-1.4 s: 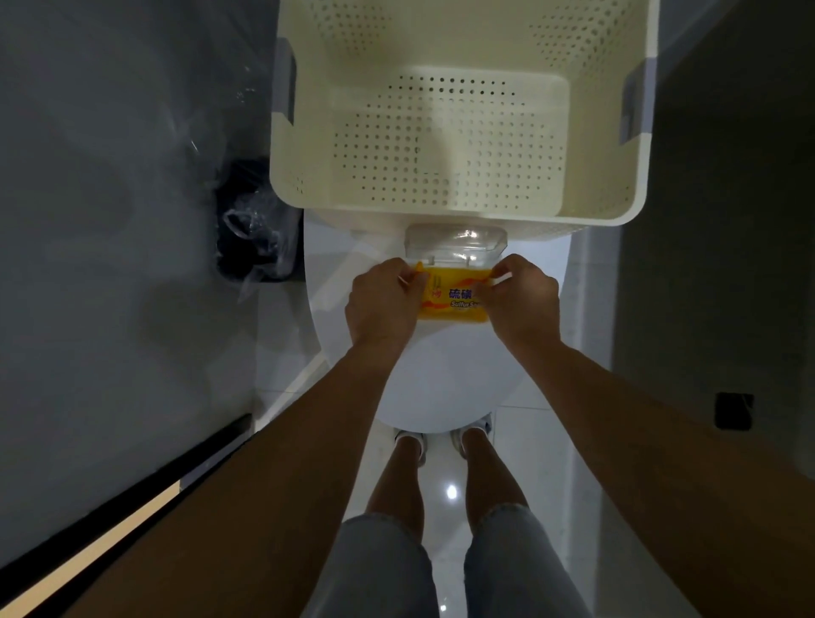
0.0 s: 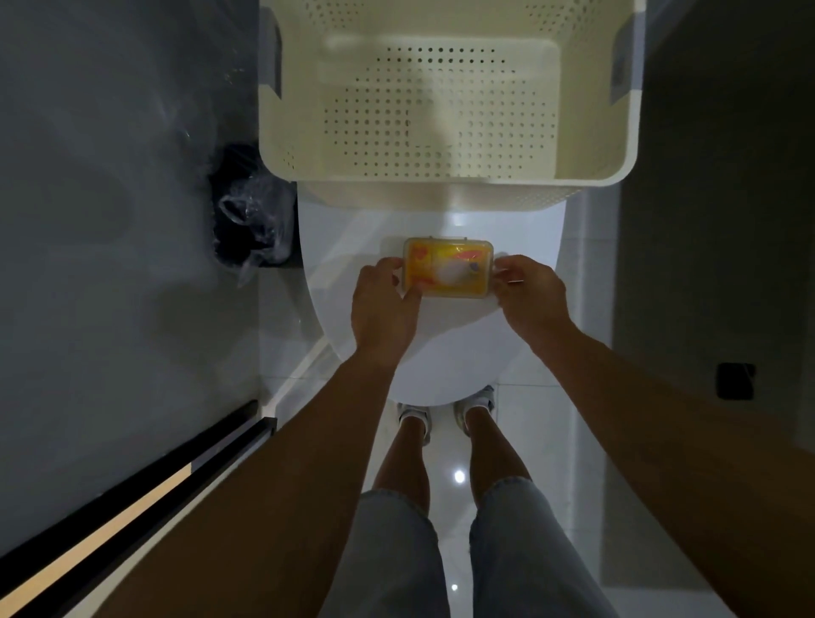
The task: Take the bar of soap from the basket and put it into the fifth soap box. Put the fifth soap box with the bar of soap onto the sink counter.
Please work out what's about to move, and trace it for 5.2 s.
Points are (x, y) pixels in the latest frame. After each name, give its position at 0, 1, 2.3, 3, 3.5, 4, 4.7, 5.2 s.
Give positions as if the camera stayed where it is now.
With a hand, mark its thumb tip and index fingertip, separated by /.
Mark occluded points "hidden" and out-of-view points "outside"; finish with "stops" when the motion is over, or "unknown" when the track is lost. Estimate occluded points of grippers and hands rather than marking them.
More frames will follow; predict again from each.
clear plastic soap box with lid: (448, 268) (676, 132) hidden hidden hidden outside outside outside
yellow wrapped soap bar: (448, 269) (670, 133) hidden hidden hidden outside outside outside
left hand: (419, 278)/(402, 260) (628, 135)/(596, 64) unknown
right hand: (495, 280)/(488, 270) (734, 195)/(769, 147) unknown

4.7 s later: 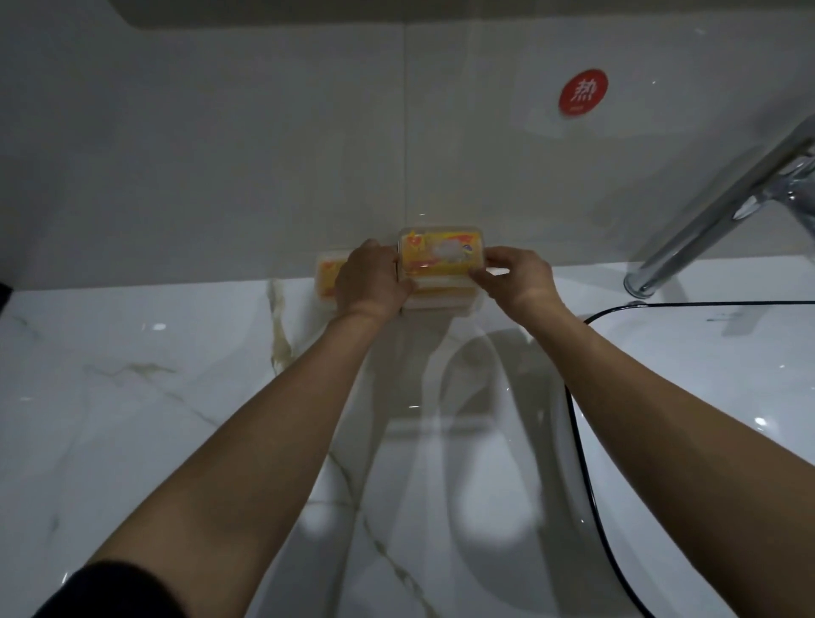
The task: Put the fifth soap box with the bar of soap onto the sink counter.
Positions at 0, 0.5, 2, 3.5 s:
left hand: (416, 282)/(400, 272) (357, 303)/(334, 256) (395, 288)/(389, 266) (406, 290)/(390, 259)
right hand: (472, 271)/(475, 259) (465, 294)/(480, 270) (474, 291)/(480, 282) (470, 294)/(477, 281)

